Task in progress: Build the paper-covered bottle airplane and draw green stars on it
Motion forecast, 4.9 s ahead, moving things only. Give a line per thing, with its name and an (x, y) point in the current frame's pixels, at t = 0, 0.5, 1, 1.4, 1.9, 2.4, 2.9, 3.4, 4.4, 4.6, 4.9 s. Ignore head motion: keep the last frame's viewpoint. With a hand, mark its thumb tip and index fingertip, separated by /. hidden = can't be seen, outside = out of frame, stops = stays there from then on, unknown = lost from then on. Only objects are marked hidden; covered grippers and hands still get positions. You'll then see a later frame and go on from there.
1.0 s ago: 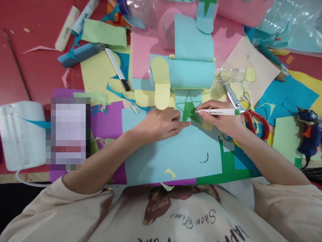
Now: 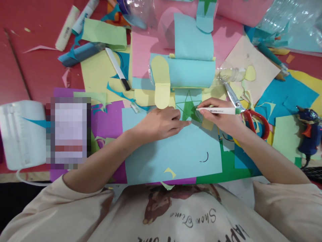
right hand: (200, 112)/(199, 112) (200, 113)/(199, 115) (201, 113)/(199, 114) (201, 113)/(200, 115) (202, 115)/(201, 117) (202, 115)/(200, 116) (203, 115)/(202, 118) (203, 115)/(202, 117) (205, 117)/(204, 120) stops

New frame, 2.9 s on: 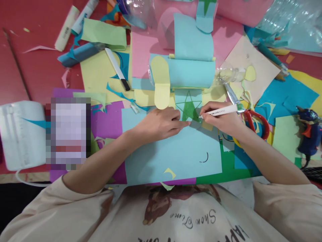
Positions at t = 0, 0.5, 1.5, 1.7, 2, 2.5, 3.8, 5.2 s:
white marker with green tip: (221, 111) (221, 110) (221, 111) (221, 110) (221, 110) (221, 111) (219, 108) (213, 106)
left hand: (182, 125)/(188, 123) (181, 125)/(188, 123) (182, 125)/(188, 123) (182, 125)/(188, 123) (182, 125)/(188, 123) (182, 125)/(188, 123) (181, 125)/(187, 124) (182, 130)/(188, 95)
right hand: (203, 116)/(202, 118) (203, 115)/(202, 117) (205, 117)/(204, 120) (206, 117)/(205, 120) (206, 118)/(206, 121) (205, 119)/(206, 122) (200, 112)/(199, 114) (206, 106)/(199, 101)

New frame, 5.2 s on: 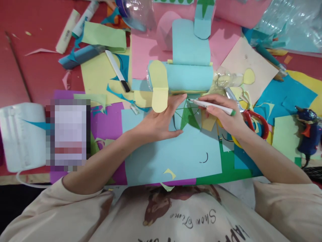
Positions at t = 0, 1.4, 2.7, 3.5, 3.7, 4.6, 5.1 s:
white marker with green tip: (212, 106) (210, 110) (210, 113) (210, 110) stops
right hand: (205, 107)/(198, 102) (202, 111)/(193, 104) (201, 112)/(193, 110) (202, 112)/(193, 107) (202, 111)/(194, 106) (203, 108)/(196, 102) (202, 110)/(195, 107)

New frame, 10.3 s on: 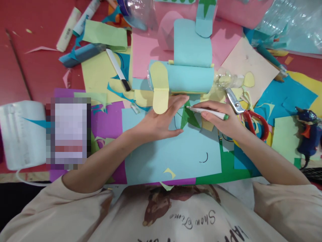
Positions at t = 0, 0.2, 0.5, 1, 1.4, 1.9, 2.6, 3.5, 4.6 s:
white marker with green tip: (209, 112) (209, 112) (214, 110) (216, 111) (216, 113) (218, 113) stops
right hand: (201, 113)/(193, 109) (201, 113)/(194, 110) (204, 109)/(197, 106) (201, 110)/(199, 110) (202, 111)/(199, 112) (205, 111)/(203, 115) stops

